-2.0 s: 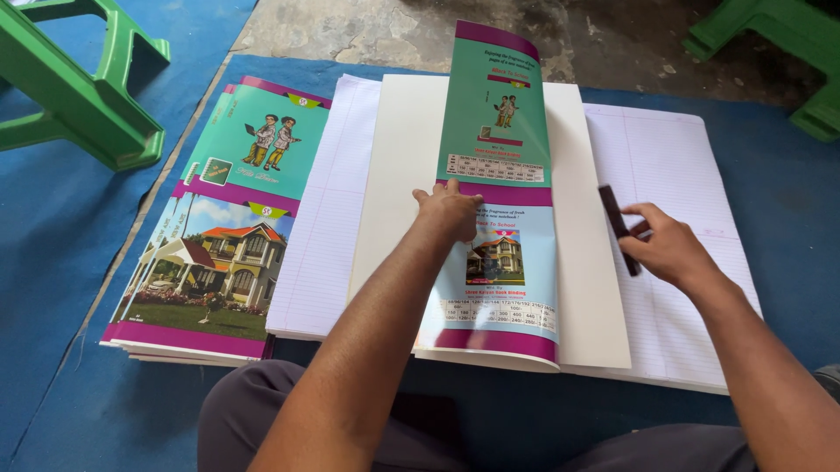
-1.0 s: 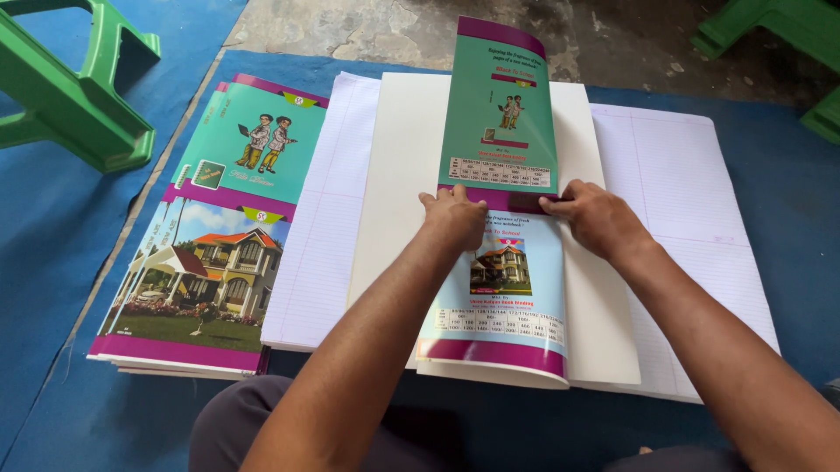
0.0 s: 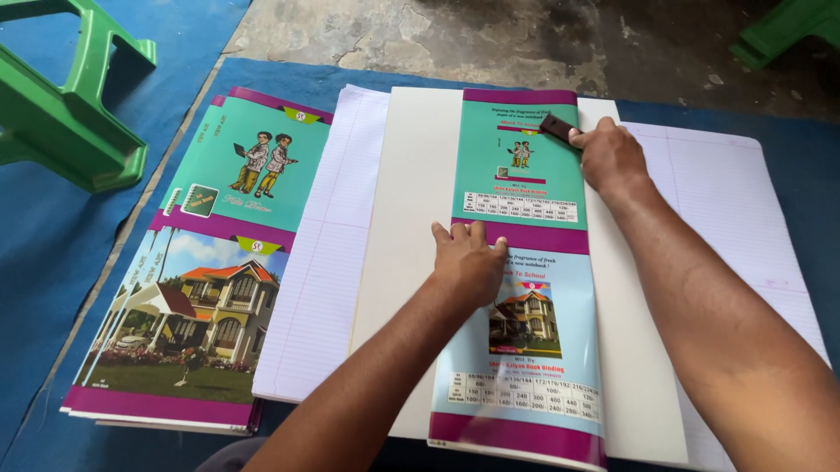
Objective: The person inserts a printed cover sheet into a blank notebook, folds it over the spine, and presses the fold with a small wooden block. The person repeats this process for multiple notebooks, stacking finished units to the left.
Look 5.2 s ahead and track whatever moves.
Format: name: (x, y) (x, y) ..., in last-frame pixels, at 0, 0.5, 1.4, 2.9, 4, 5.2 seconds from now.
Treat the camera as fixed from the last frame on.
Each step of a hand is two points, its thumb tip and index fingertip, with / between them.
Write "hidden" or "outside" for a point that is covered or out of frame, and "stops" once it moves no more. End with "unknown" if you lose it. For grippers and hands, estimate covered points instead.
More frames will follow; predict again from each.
dark brown wooden block: (566, 132) (577, 116) (558, 158) (542, 253) (534, 316) (638, 261)
notebook with teal and purple printed cover: (521, 240) (529, 258) (514, 216) hidden (501, 174) (487, 171)
left hand: (489, 273)/(500, 237) (490, 297)/(503, 256) (489, 269)/(491, 217) unknown
right hand: (571, 134)/(577, 143) (587, 127)/(582, 118) (578, 177)/(562, 154) (566, 266)/(542, 244) (564, 321)/(545, 311) (635, 276)/(639, 266)

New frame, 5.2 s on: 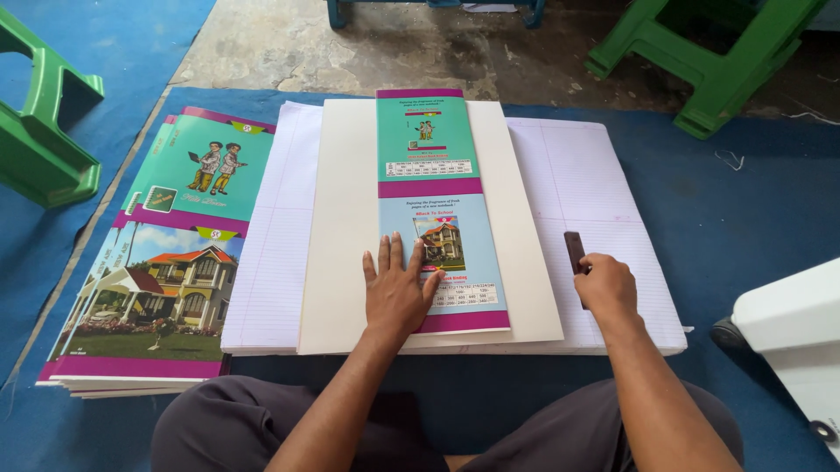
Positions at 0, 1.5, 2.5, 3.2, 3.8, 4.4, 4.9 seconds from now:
notebook with teal and purple printed cover: (433, 197) (431, 189) (404, 171) (325, 183) (247, 201) (199, 221) (202, 232)
left hand: (440, 272)/(418, 240) (460, 243)/(426, 218) (433, 194)/(404, 185) (277, 209)/(269, 171) (178, 226)/(170, 190) (114, 261)/(116, 227) (141, 271)/(122, 246)
right hand: (579, 280)/(581, 270) (477, 262)/(474, 244) (492, 239)/(475, 234) (495, 245)/(484, 238) (510, 246)/(500, 239) (518, 249)/(509, 242) (497, 274)/(501, 248)

